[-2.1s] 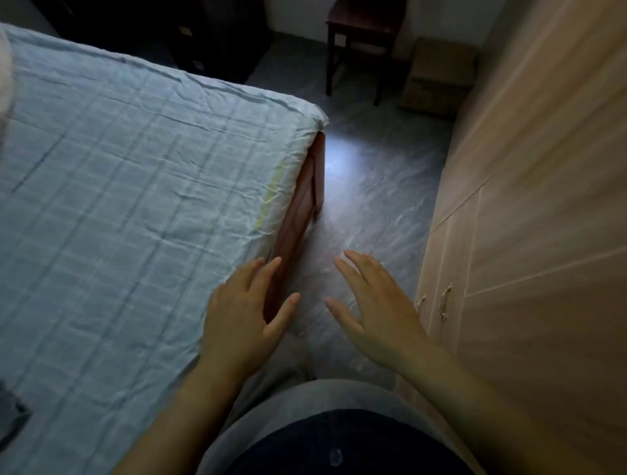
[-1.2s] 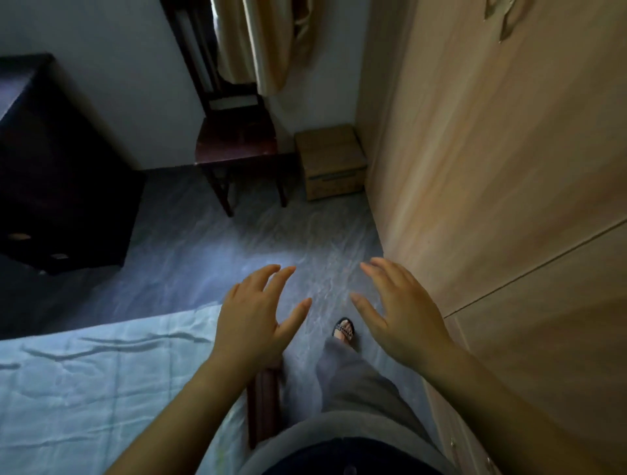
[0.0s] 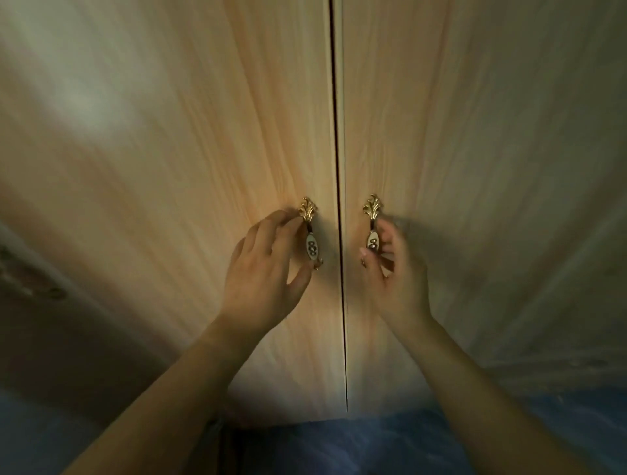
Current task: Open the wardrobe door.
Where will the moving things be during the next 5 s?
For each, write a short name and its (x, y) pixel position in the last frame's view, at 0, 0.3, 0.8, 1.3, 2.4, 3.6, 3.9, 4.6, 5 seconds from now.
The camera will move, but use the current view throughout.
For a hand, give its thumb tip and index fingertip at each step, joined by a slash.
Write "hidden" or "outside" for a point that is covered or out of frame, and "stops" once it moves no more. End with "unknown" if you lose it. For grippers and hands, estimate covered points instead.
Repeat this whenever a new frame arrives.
light wooden wardrobe door: (451, 196) (493, 201) (558, 222) outside outside hidden hidden hidden hidden
light wooden wardrobe door: (211, 186) (211, 186) (211, 186) (211, 186) (211, 186) (167, 184) (102, 262) outside outside
left hand: (310, 259)/(296, 220) (309, 287)/(300, 238) outside/(482, 407) outside outside (312, 288)/(321, 275) (244, 422)/(252, 398) unknown
right hand: (363, 248)/(372, 216) (379, 269)/(388, 238) outside unknown

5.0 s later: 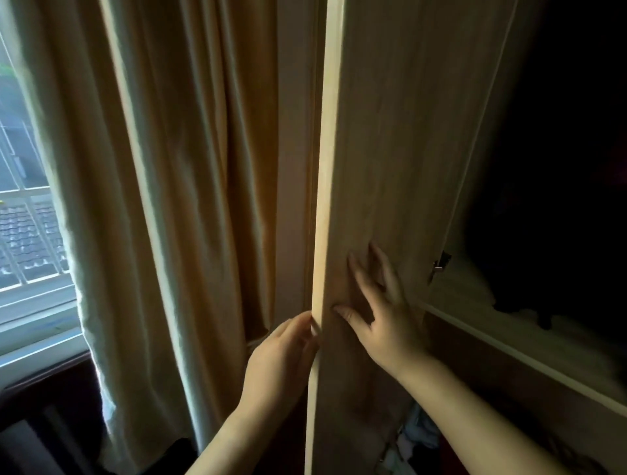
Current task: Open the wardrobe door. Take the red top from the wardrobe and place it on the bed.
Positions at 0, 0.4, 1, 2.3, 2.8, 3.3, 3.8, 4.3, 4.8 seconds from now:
light wooden wardrobe door: (392, 196) (372, 213) outside stops
left hand: (321, 338)/(321, 315) (310, 330)/(307, 313) (510, 352)/(482, 316) outside outside outside outside outside outside
right hand: (336, 304)/(351, 251) (327, 297)/(344, 247) (548, 337)/(542, 291) outside outside outside outside outside outside

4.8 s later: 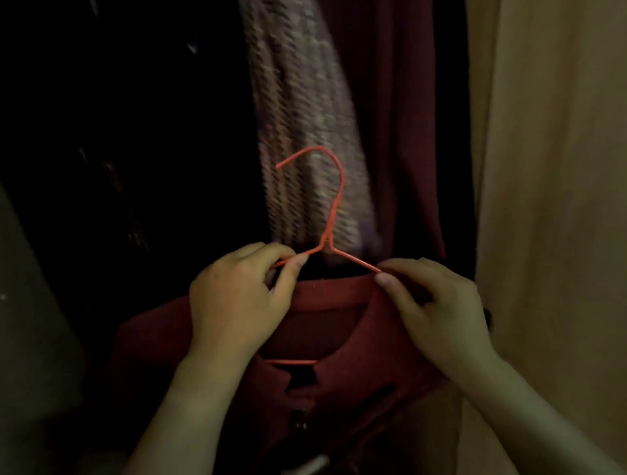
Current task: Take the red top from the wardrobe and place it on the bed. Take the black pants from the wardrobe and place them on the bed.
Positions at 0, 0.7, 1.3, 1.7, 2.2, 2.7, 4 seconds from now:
red top on orange hanger: (313, 402) outside hidden hidden hidden hidden hidden

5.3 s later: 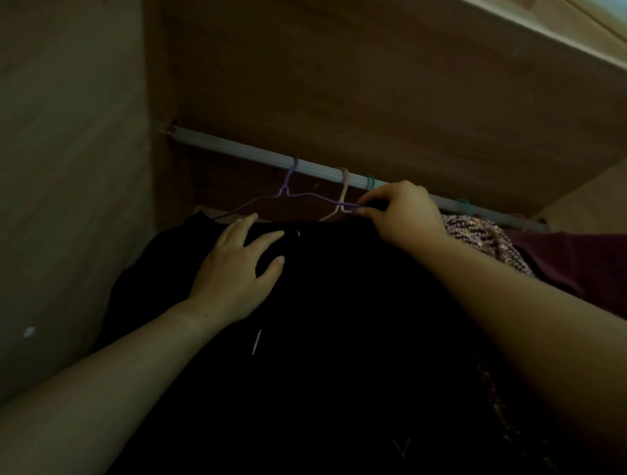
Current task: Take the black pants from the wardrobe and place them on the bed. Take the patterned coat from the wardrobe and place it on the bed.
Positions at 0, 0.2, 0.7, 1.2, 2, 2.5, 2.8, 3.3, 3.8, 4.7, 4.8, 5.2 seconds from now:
black pants on purple hanger: (304, 353) (302, 328) outside hidden hidden hidden hidden hidden hidden hidden hidden hidden
left hand: (281, 252)/(284, 224) (269, 233)/(268, 206) (237, 357)/(231, 300) unknown
right hand: (357, 206)/(350, 202) (368, 177)/(362, 173) (416, 327)/(404, 313) outside unknown

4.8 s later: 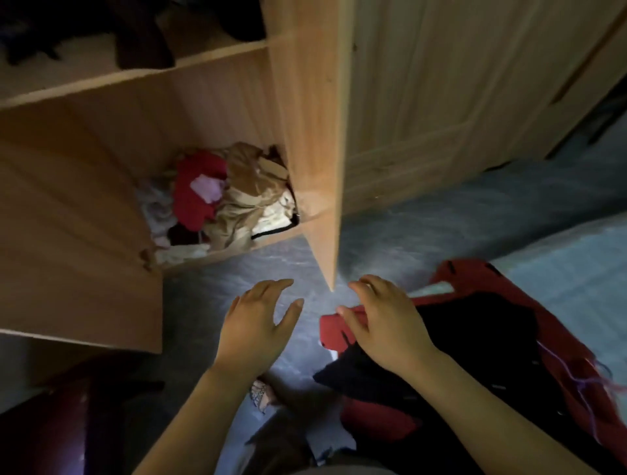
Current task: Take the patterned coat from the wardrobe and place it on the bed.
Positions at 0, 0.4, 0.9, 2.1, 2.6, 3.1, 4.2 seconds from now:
left hand: (301, 301)/(294, 280) (43, 125)/(53, 114) outside unknown
right hand: (342, 305)/(353, 292) (82, 126)/(118, 119) outside unknown

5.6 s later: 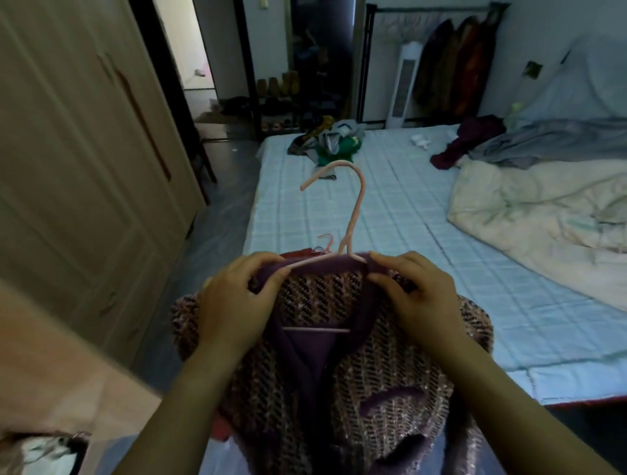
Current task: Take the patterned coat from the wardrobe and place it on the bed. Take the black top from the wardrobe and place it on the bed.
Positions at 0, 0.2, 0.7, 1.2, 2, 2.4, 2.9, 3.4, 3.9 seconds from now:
patterned tweed coat with purple trim: (333, 382) (323, 308) (309, 306) (309, 306) hidden hidden hidden hidden hidden
left hand: (285, 268)/(285, 262) (290, 221)/(288, 221) (299, 260)/(291, 260) (189, 360)/(175, 368) unknown
right hand: (374, 274)/(370, 254) (351, 226)/(348, 213) (332, 265)/(336, 261) (219, 336)/(223, 331) unknown

